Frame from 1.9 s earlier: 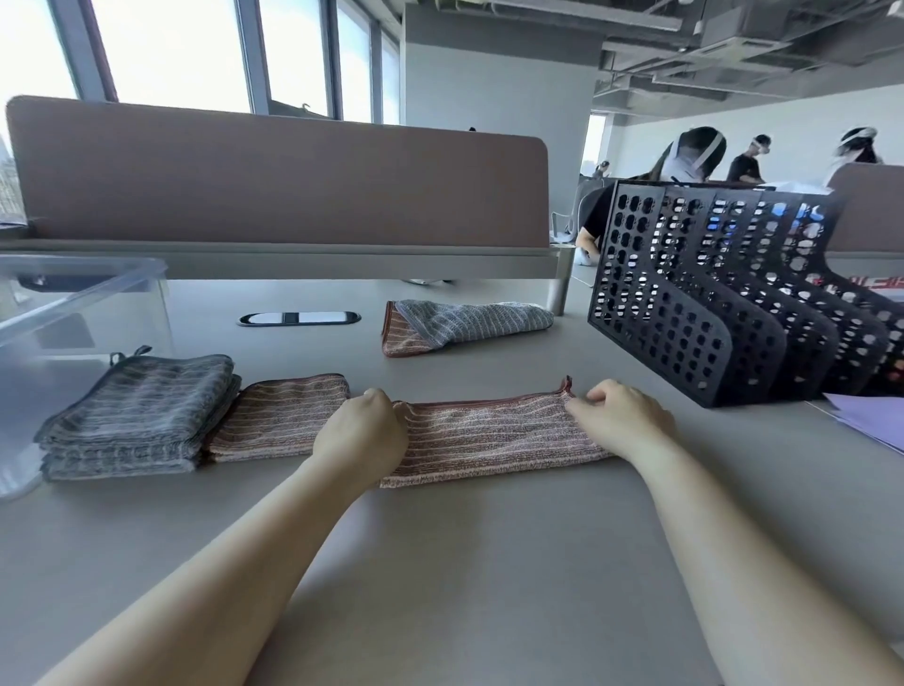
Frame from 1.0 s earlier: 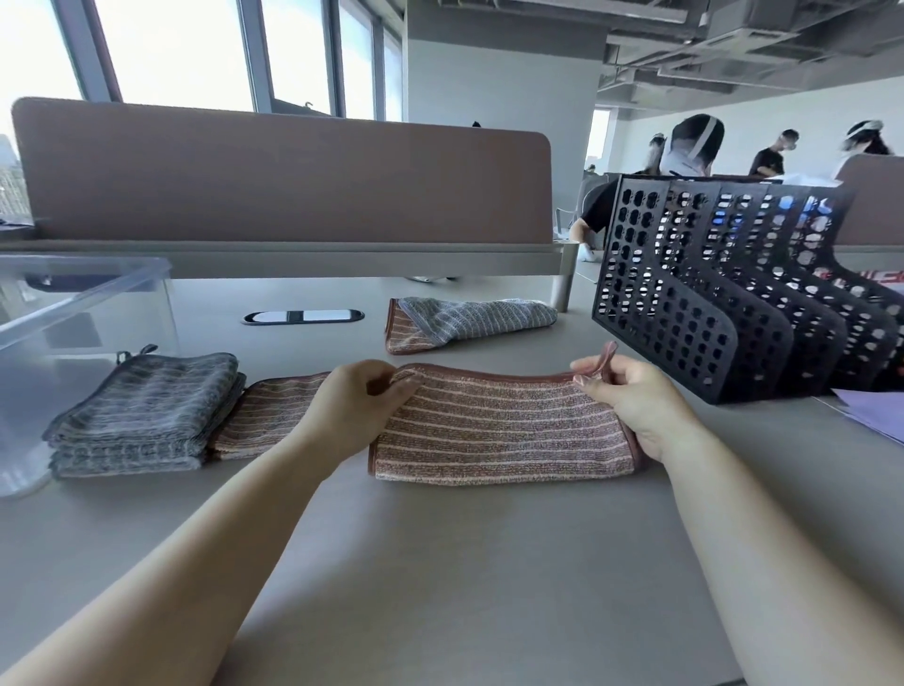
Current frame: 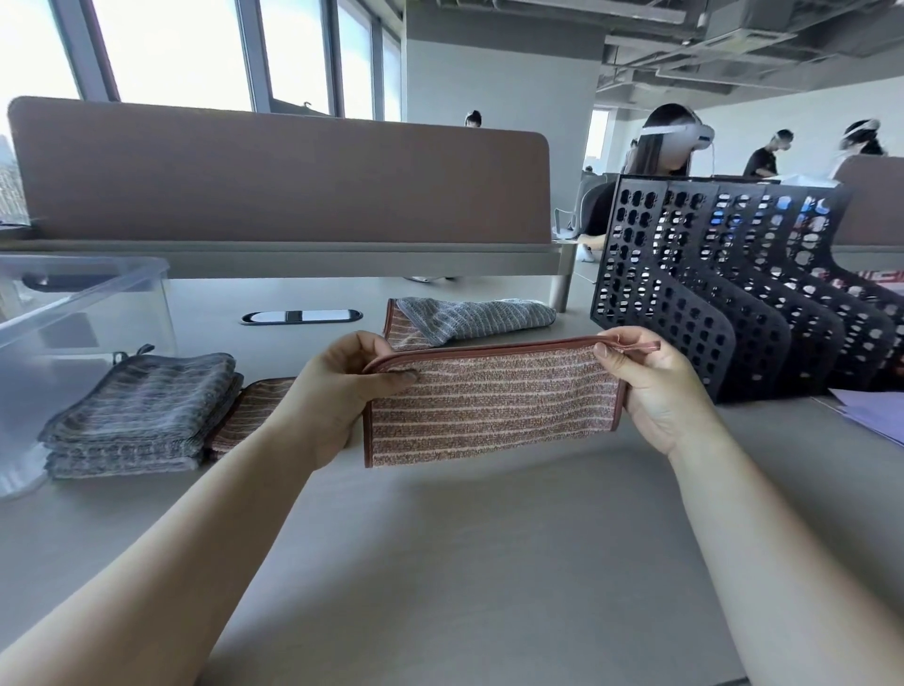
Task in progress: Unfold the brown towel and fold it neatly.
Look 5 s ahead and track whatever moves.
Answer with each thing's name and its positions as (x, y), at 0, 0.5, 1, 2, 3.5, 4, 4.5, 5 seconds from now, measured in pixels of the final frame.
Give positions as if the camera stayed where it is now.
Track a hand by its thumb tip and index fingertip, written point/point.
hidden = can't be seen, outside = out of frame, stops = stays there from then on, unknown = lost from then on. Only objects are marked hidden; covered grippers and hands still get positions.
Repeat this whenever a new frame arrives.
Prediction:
brown striped towel: (494, 402) (493, 425) (494, 437) (477, 418) (445, 427) (504, 437) (526, 417) (530, 423)
left hand: (414, 383)/(392, 364) (403, 378)/(388, 358) (483, 443)/(479, 405) (430, 402)/(408, 350) (383, 403)/(399, 386) (489, 382)/(488, 300) (499, 447)/(512, 370) (493, 448)/(511, 390)
right hand: (601, 353)/(599, 337) (562, 377)/(572, 375) (487, 434)/(478, 397) (538, 367)/(536, 329) (425, 437)/(422, 399) (526, 324)/(486, 372) (546, 392)/(547, 390) (554, 405)/(561, 402)

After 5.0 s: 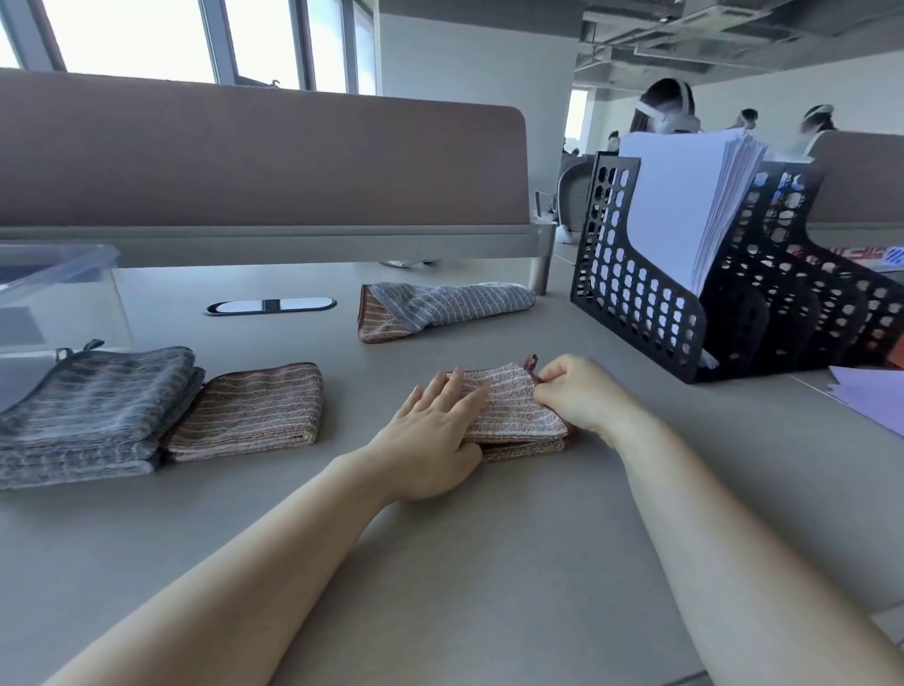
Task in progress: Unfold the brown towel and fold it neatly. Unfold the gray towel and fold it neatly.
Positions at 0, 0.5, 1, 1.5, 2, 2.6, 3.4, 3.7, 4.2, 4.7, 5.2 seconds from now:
brown striped towel: (508, 410) (492, 425) (495, 417) (381, 342) (235, 331) (236, 378) (247, 392) (247, 394) (240, 392) stops
gray striped towel: (452, 303) (452, 303) (452, 303) (452, 303) (452, 303) (452, 303) (452, 303) (452, 303) (452, 303) (452, 303) (456, 285)
brown striped towel: (376, 321) (376, 321) (376, 321) (376, 321) (376, 321) (376, 321) (376, 321) (376, 321) (376, 321) (376, 321) (369, 297)
left hand: (470, 438)/(488, 377) (493, 424)/(489, 383) (494, 429)/(490, 383) (422, 348)/(388, 311) (202, 300)/(200, 311) (194, 358)/(208, 351) (248, 384)/(258, 362) (242, 387)/(257, 362) (257, 397)/(265, 367) (395, 338)/(382, 308) (409, 299)/(422, 287)
right hand: (533, 391)/(541, 387) (480, 406)/(474, 377) (510, 384)/(534, 361) (397, 293)/(425, 283) (313, 315)/(334, 302) (305, 355)/(310, 327) (282, 367)/(309, 322) (283, 381)/(303, 343) (276, 396)/(283, 363) (429, 377)/(432, 370) (452, 352)/(452, 339)

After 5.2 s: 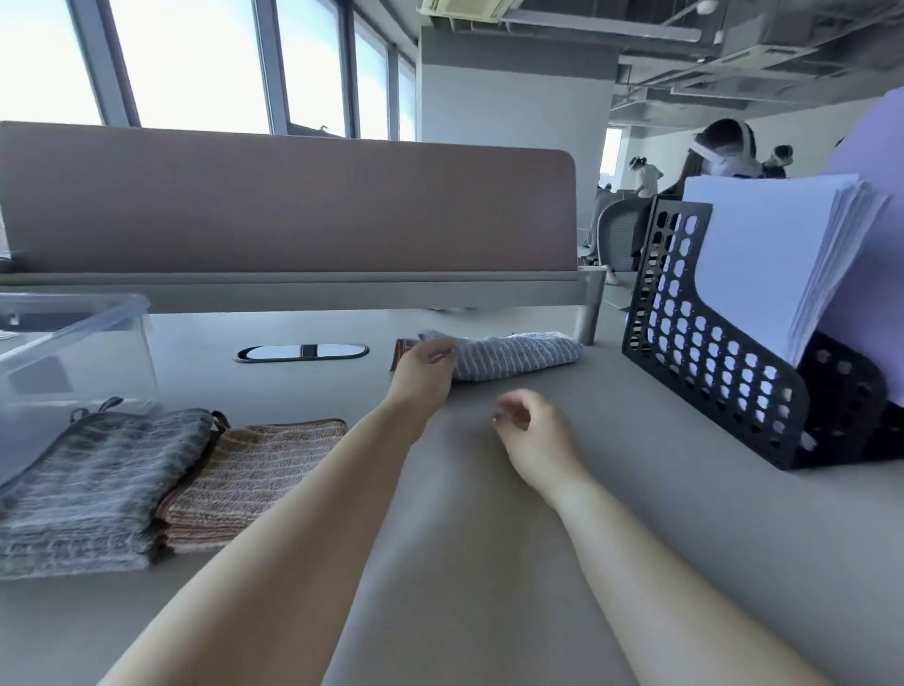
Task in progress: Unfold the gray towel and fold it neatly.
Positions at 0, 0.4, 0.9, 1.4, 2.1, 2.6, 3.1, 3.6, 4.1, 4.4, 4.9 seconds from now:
gray striped towel: (506, 355) (498, 386) (542, 392) (510, 539) (502, 506) (533, 499) (518, 464) (485, 448) (543, 548) (528, 555) (522, 587)
brown striped towel: (403, 354) (464, 424) (416, 377) (395, 474) stops
left hand: (447, 357)/(461, 343) (460, 437)/(453, 401) (432, 420)/(424, 400) (466, 471)/(456, 443) (461, 432)/(464, 443) (484, 474)/(471, 490) (452, 423)/(450, 420) (443, 453)/(409, 422) (435, 515)/(446, 473) (467, 510)/(410, 474) (480, 515)/(434, 494)
right hand: (493, 418)/(493, 402) (499, 379)/(495, 385) (586, 320)/(572, 313) (448, 517)/(429, 494) (536, 423)/(535, 415) (552, 386)/(554, 333) (584, 361)/(576, 345) (557, 407)/(550, 369) (613, 461)/(597, 444) (581, 463)/(618, 474) (581, 484)/(597, 479)

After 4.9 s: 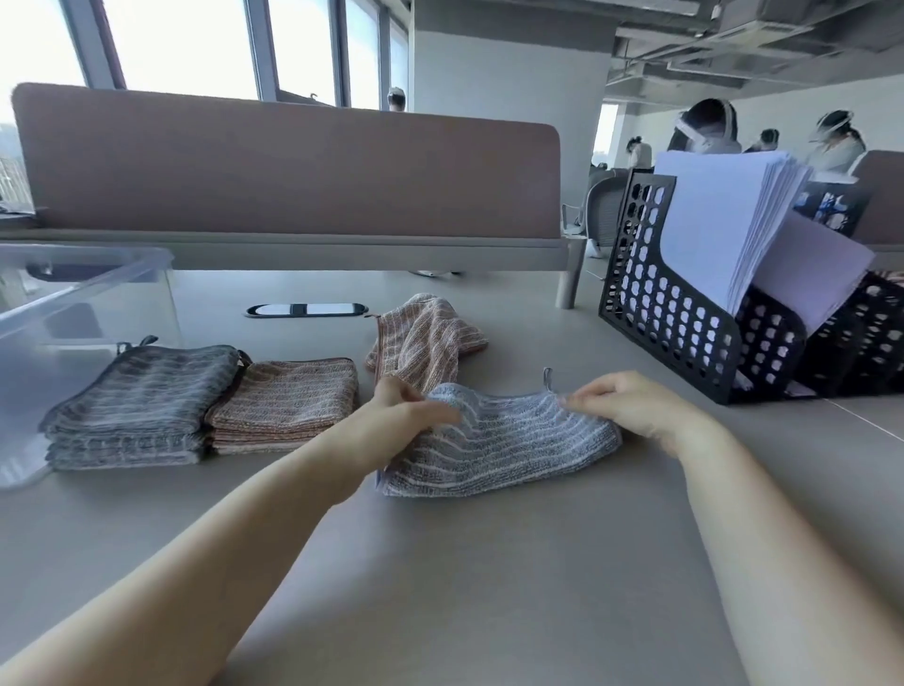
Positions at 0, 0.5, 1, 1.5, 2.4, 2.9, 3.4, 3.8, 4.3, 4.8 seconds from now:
gray striped towel: (499, 440) (495, 438) (495, 447) (508, 444) (490, 401) (501, 434) (494, 444) (481, 442) (485, 449) (464, 447)
left hand: (469, 417)/(432, 409) (405, 387)/(392, 400) (412, 414)/(401, 407) (433, 422)/(418, 422) (401, 346)/(395, 351) (415, 374)/(396, 367) (485, 449)/(484, 407) (422, 431)/(422, 407) (420, 429)/(419, 399) (386, 355)/(374, 316)
right hand: (552, 406)/(567, 406) (555, 390)/(564, 397) (550, 403)/(545, 397) (568, 382)/(568, 367) (589, 345)/(594, 342) (568, 375)/(573, 371) (483, 430)/(479, 394) (522, 407)/(508, 384) (461, 437)/(457, 397) (456, 379)/(432, 384)

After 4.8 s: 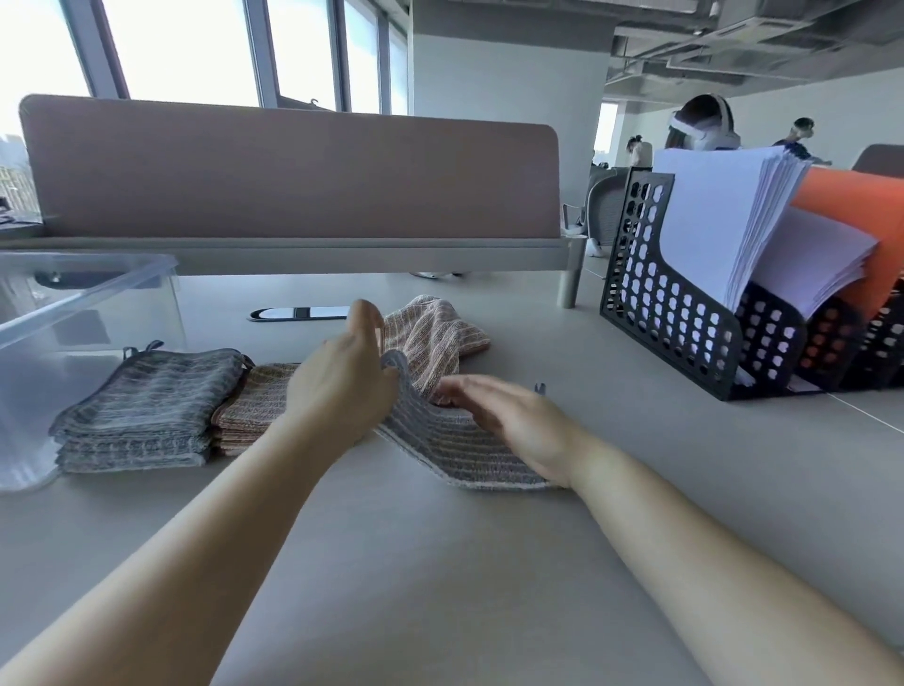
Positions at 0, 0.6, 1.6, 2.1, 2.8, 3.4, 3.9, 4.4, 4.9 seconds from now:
gray striped towel: (466, 446) (530, 430) (546, 440) (470, 365) (357, 372) (256, 333) (217, 335) (188, 361) (195, 363)
left hand: (387, 355)/(376, 318) (518, 470)/(518, 381) (567, 492)/(550, 421) (465, 347)/(449, 338) (265, 319)/(244, 342) (165, 322)/(169, 318) (114, 341)/(145, 312) (53, 396)/(90, 377) (184, 372)/(193, 355)
right hand: (457, 378)/(434, 384) (540, 402)/(538, 391) (552, 423)/(558, 399) (529, 291)/(531, 298) (337, 295)/(351, 299) (260, 300)/(285, 302) (225, 349)/(211, 313) (170, 374)/(206, 326) (206, 371)/(204, 344)

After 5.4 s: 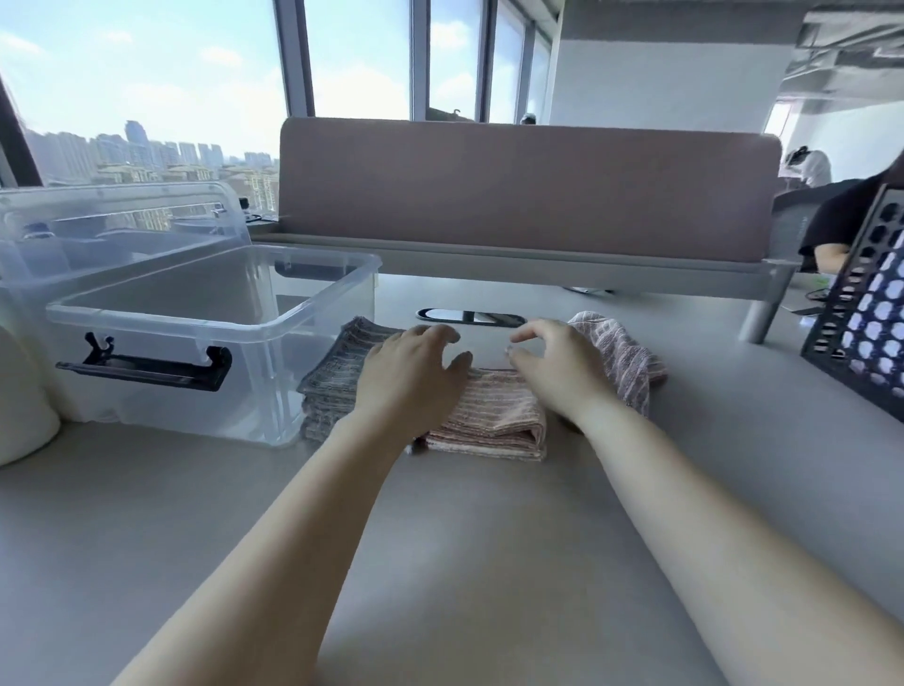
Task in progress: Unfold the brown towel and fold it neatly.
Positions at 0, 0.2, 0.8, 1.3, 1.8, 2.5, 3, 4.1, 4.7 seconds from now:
brown striped towel: (619, 359) (617, 360) (692, 393) (642, 364) (623, 371) (650, 404) (664, 396) (722, 385) (849, 549)
brown striped towel: hidden hidden hidden hidden (642, 443) (887, 438) stops
left hand: (465, 345)/(457, 327) (571, 380)/(561, 356) (677, 402)/(638, 364) (555, 314)/(569, 301) (532, 307)/(545, 309) unknown
right hand: (507, 347)/(508, 337) (590, 426)/(603, 400) (682, 378)/(669, 395) (623, 438)/(662, 351) (650, 409)/(708, 344) (711, 356)/(657, 378) (691, 390)/(683, 366) (827, 351)/(857, 354) (897, 496)/outside

